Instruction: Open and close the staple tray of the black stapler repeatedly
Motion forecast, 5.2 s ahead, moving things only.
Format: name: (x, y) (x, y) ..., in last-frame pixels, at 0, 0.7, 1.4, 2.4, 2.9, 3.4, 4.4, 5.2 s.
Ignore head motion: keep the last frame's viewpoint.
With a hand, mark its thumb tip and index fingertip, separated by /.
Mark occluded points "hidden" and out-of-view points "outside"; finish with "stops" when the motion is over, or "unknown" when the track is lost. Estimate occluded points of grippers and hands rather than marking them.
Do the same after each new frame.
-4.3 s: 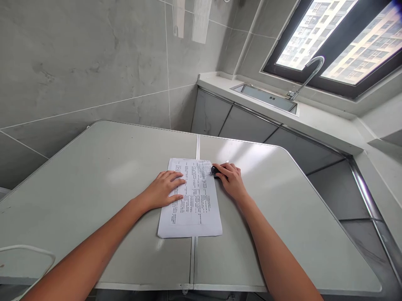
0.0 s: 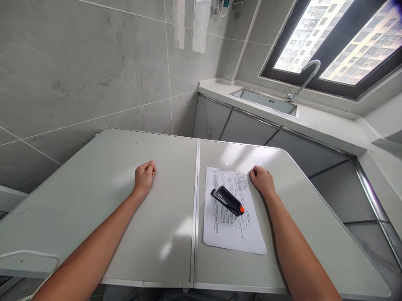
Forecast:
black stapler with orange button: (228, 201) (227, 208) (221, 220) (156, 206) stops
printed white paper sheets: (232, 210) (229, 218) (223, 228) (160, 215) stops
small strip of staples: (227, 164) (227, 164) (227, 164) (227, 164) (227, 164) (225, 165) (160, 162) (160, 162)
left hand: (153, 162)/(154, 173) (154, 163)/(155, 173) (154, 163)/(154, 174) (138, 157)/(137, 165) (141, 157)/(142, 166) stops
right hand: (252, 171)/(253, 176) (208, 192)/(198, 181) (195, 206)/(184, 192) (142, 188)/(142, 176) (222, 165)/(226, 159) (224, 164)/(225, 160) (162, 163)/(160, 160) (232, 170)/(233, 174)

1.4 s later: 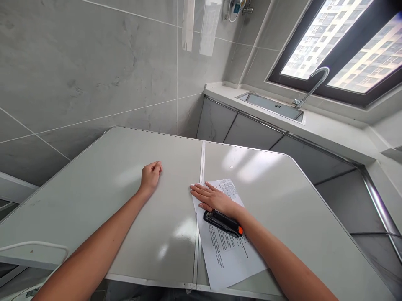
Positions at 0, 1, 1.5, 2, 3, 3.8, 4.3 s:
black stapler with orange button: (224, 223) (160, 206) stops
printed white paper sheets: (225, 232) (163, 214) stops
small strip of staples: (232, 167) (232, 167) (232, 167) (229, 168) (165, 161) stops
left hand: (160, 163)/(160, 173) (145, 156)/(144, 164) (148, 157)/(148, 165) (148, 157)/(148, 165) (148, 157)/(148, 166) (150, 157)/(149, 166) (152, 158)/(151, 167)
right hand: (199, 207)/(188, 193) (147, 186)/(147, 174) (226, 168)/(230, 163) (228, 168)/(230, 163) (167, 163)/(165, 160) (236, 173)/(237, 178) (236, 173)/(238, 180)

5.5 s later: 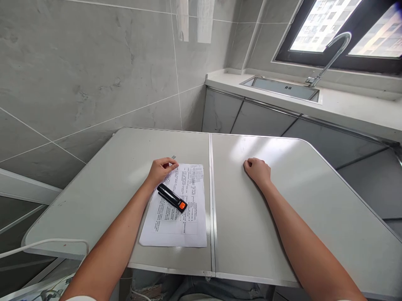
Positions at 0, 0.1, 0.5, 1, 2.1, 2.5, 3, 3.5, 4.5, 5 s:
black stapler with orange button: (172, 198) (172, 198) (172, 198) (172, 198) (172, 198) (176, 199) (195, 198) (204, 193) (206, 194) (205, 187)
printed white paper sheets: (177, 205) (177, 205) (177, 205) (177, 205) (175, 206) (178, 206) (199, 203) (209, 202) (278, 271) (278, 271)
left hand: (179, 165)/(177, 166) (179, 165)/(178, 166) (178, 164)/(179, 163) (179, 167)/(182, 165) (173, 158)/(174, 159) (157, 151)/(163, 157) (157, 151)/(165, 163) (177, 167)/(164, 177) (190, 175)/(189, 182) (184, 184)/(195, 186)
right hand: (247, 162)/(249, 170) (247, 163)/(249, 170) (248, 163)/(249, 170) (247, 163)/(250, 170) (201, 196)/(190, 185) (205, 199)/(196, 178) (222, 195)/(213, 175) (235, 197)/(222, 175) (213, 193)/(215, 191) (214, 195)/(210, 186)

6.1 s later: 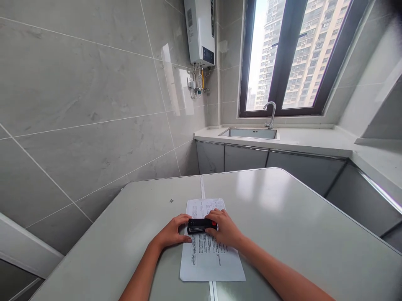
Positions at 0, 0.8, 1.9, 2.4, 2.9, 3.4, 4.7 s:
black stapler with orange button: (202, 226) (203, 228) (198, 219) (205, 215) (203, 227) (197, 223) (205, 227)
left hand: (193, 244)/(196, 225) (191, 239)/(188, 232) (179, 210)/(190, 208) (177, 210)/(179, 206) (181, 211)/(185, 204) (195, 235)/(198, 220) (173, 212)/(177, 210)
right hand: (207, 231)/(205, 224) (216, 222)/(227, 227) (201, 225)/(196, 224) (210, 219)/(202, 213) (206, 228)/(202, 219) (193, 236)/(188, 233) (241, 198)/(238, 200)

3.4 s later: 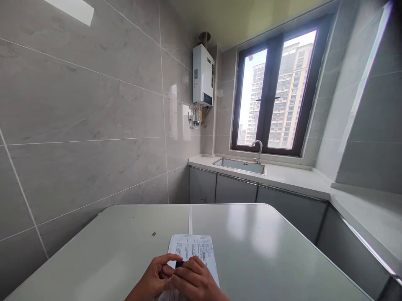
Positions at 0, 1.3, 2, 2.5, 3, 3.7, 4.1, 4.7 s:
black stapler with orange button: (180, 267) (189, 273) (189, 273) (189, 273) (185, 272) stops
small strip of staples: (154, 233) hidden (148, 250) (156, 246) (165, 253) (168, 269) (169, 269) hidden
left hand: (176, 284)/(182, 262) (154, 248)/(160, 247) (148, 254)/(152, 251) (157, 248)/(156, 246) (165, 257)/(165, 251) (168, 277)/(169, 271) (170, 275)/(170, 272) (173, 275)/(173, 275)
right hand: (174, 284)/(169, 280) (231, 237)/(227, 239) (230, 237)/(225, 232) (203, 248)/(199, 248) (187, 281)/(181, 263) stops

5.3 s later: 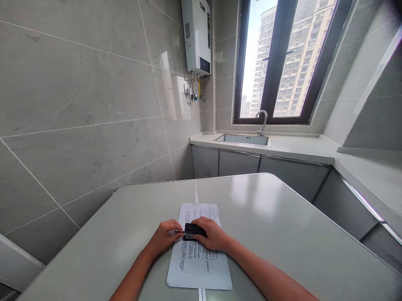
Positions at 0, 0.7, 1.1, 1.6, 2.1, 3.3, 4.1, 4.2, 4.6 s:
black stapler with orange button: (194, 232) (194, 232) (192, 238) (215, 204) (230, 213) (224, 212) stops
left hand: (183, 234)/(184, 235) (173, 235)/(178, 237) (181, 236)/(180, 235) (184, 232)/(188, 225) (186, 239)/(189, 225) stops
right hand: (195, 238)/(190, 227) (195, 238)/(190, 227) (193, 245)/(188, 234) (214, 207)/(212, 200) (229, 216)/(223, 208) (221, 212)/(213, 206) stops

